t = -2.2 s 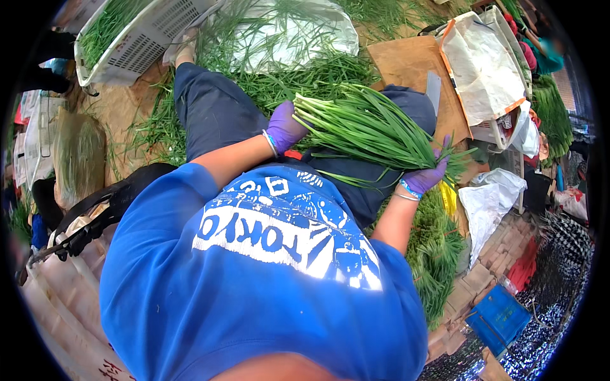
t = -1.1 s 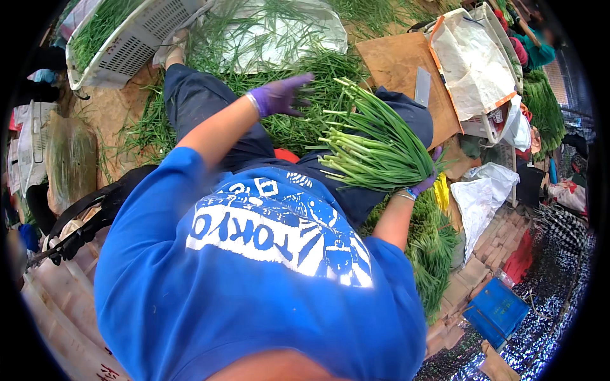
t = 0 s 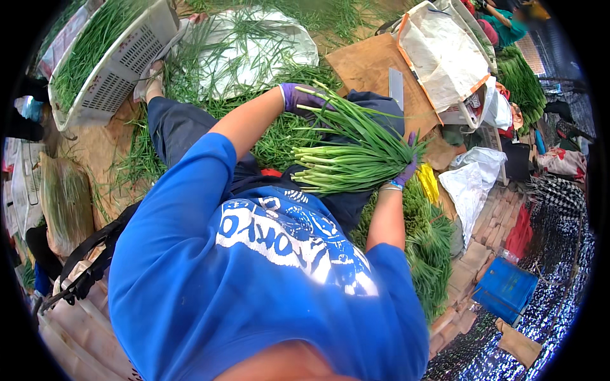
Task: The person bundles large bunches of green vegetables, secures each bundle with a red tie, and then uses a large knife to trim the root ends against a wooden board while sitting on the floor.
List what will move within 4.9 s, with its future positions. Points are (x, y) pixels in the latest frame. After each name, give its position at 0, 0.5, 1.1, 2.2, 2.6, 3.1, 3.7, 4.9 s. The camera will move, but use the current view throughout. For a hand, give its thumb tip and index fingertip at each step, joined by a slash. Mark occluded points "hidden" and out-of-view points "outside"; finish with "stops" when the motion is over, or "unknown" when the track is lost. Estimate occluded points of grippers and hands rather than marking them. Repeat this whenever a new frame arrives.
bunch of green garlic chives: (362, 150) (353, 145) (352, 143) (360, 38) (286, 31) (331, 36) (394, 87) (380, 99)
left hand: (322, 115)/(338, 110) (241, 81)/(235, 87) (306, 116)/(315, 73) (360, 74)/(342, 28) (314, 43)/(306, 11) (332, 88)/(306, 27) (294, 122)/(304, 112) (329, 106)/(330, 98)
right hand: (413, 149)/(412, 132) (410, 141)/(407, 122) (410, 142)/(407, 121) (334, 38)/(367, 13) (293, 85)/(319, 17) (303, 69)/(308, 54) (388, 70)/(396, 53) (410, 90)/(408, 81)

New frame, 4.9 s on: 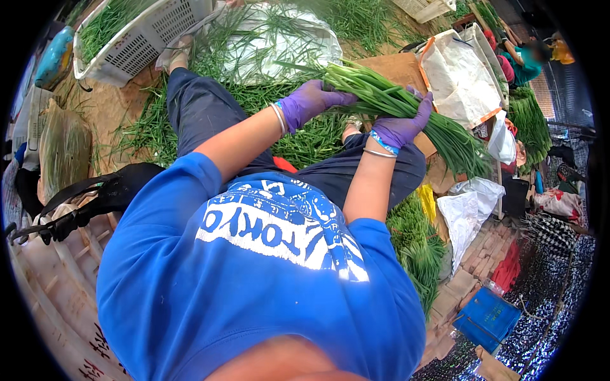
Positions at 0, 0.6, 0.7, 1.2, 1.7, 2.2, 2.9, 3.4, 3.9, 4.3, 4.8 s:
bunch of green garlic chives: (400, 107) (397, 113) (399, 115) (397, 113) (396, 109) (373, 111) (385, 109) (410, 104) (400, 87) (398, 87) (396, 97)
left hand: (353, 104)/(354, 98) (277, 66)/(280, 66) (277, 63)/(280, 62) (326, 111)/(340, 100) (324, 105)/(330, 102) (309, 101)/(323, 95) (338, 103)/(342, 95) (242, 82)/(250, 74) (337, 112)/(341, 59) (333, 108)/(321, 102) (291, 98)/(292, 102)
right hand: (429, 104)/(428, 96) (427, 114)/(425, 104) (429, 118)/(428, 108) (413, 104)/(424, 92) (406, 100)/(418, 88) (410, 113)/(404, 101) (418, 107)/(419, 91) (437, 118)/(429, 98) (420, 92)/(410, 77) (422, 94)/(410, 78) (430, 101)/(420, 85)

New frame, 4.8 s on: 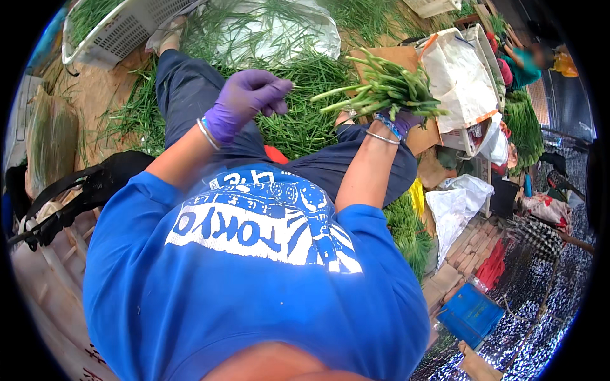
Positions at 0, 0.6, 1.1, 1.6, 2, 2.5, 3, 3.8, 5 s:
bunch of green garlic chives: (396, 90) (435, 55) (410, 62) (393, 67) (382, 29) (400, 8) (405, 2) outside (382, 13)
left hand: (288, 85)/(289, 89) (400, 87)/(410, 33) (396, 71)/(404, 63) (386, 80)/(392, 55) (320, 68)/(327, 59) (329, 38)/(321, 30) (335, 43)/(319, 41) (312, 19)/(318, 22) (339, 54)/(324, 50)
right hand: (430, 98)/(422, 81) (413, 51)/(423, 39) (402, 61)/(407, 51) (410, 31)/(404, 33) (410, 1)/(402, 2) outside outside outside outside

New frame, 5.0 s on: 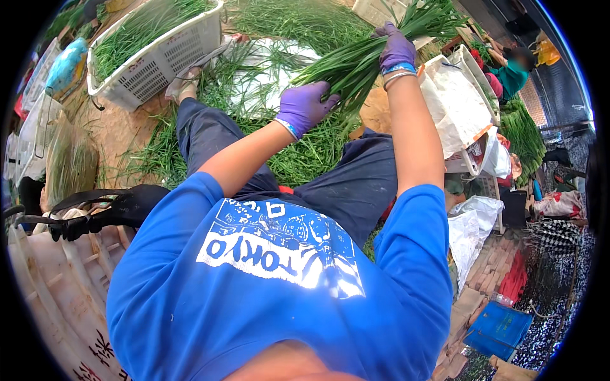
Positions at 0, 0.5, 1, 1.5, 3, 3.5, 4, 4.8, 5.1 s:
bunch of green garlic chives: (372, 55) (371, 59) (361, 63) (380, 70) (393, 78) (291, 123) (331, 163) (324, 168) (326, 162)
left hand: (339, 98)/(326, 95) (315, 114)/(318, 94) (325, 124)/(316, 121) (295, 109)/(300, 115) (287, 117)/(293, 122) (289, 112)/(311, 116) (308, 193)/(330, 173) (299, 180)/(314, 150) (346, 168)/(345, 99)
right hand: (389, 22)/(386, 29) (395, 21)/(385, 26) (382, 25)/(374, 30) (403, 41)/(399, 43) (406, 59)/(401, 62) (273, 184)/(261, 167) (399, 148)/(371, 122) (356, 136)/(358, 116) (379, 124)/(357, 114)

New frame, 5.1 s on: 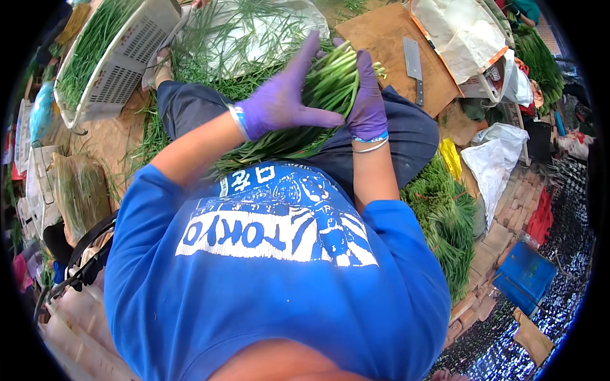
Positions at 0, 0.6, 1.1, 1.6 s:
bunch of green garlic chives: (310, 114) (306, 127) stops
left hand: (335, 118)/(314, 36) (331, 129)/(336, 91) (305, 85)/(316, 81) (308, 123)/(325, 103)
right hand: (366, 56)/(337, 48) (327, 72)/(312, 59) (325, 60)/(318, 55) (333, 61)/(320, 55)

